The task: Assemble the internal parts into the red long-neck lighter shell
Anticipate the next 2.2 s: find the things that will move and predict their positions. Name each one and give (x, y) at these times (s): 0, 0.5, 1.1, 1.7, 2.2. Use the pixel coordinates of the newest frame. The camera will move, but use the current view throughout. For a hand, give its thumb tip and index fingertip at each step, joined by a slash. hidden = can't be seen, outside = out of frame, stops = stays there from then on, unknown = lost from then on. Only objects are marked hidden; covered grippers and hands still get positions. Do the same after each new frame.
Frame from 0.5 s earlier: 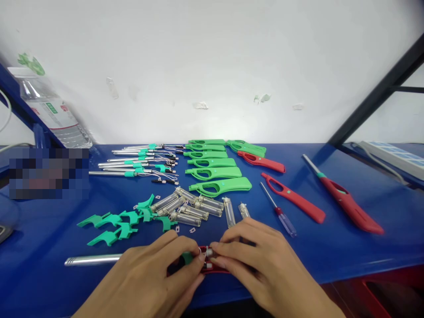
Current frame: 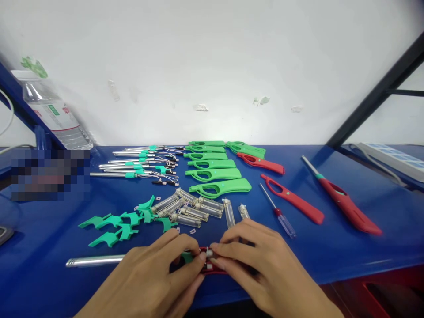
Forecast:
left hand: (193, 261)/(205, 268) (194, 254)/(208, 262) (164, 251)/(183, 253) (159, 256)/(175, 267) (149, 261)/(189, 258)
right hand: (215, 257)/(209, 260) (218, 252)/(209, 259) (206, 276)/(199, 251) (209, 269)/(196, 259) (215, 261)/(194, 259)

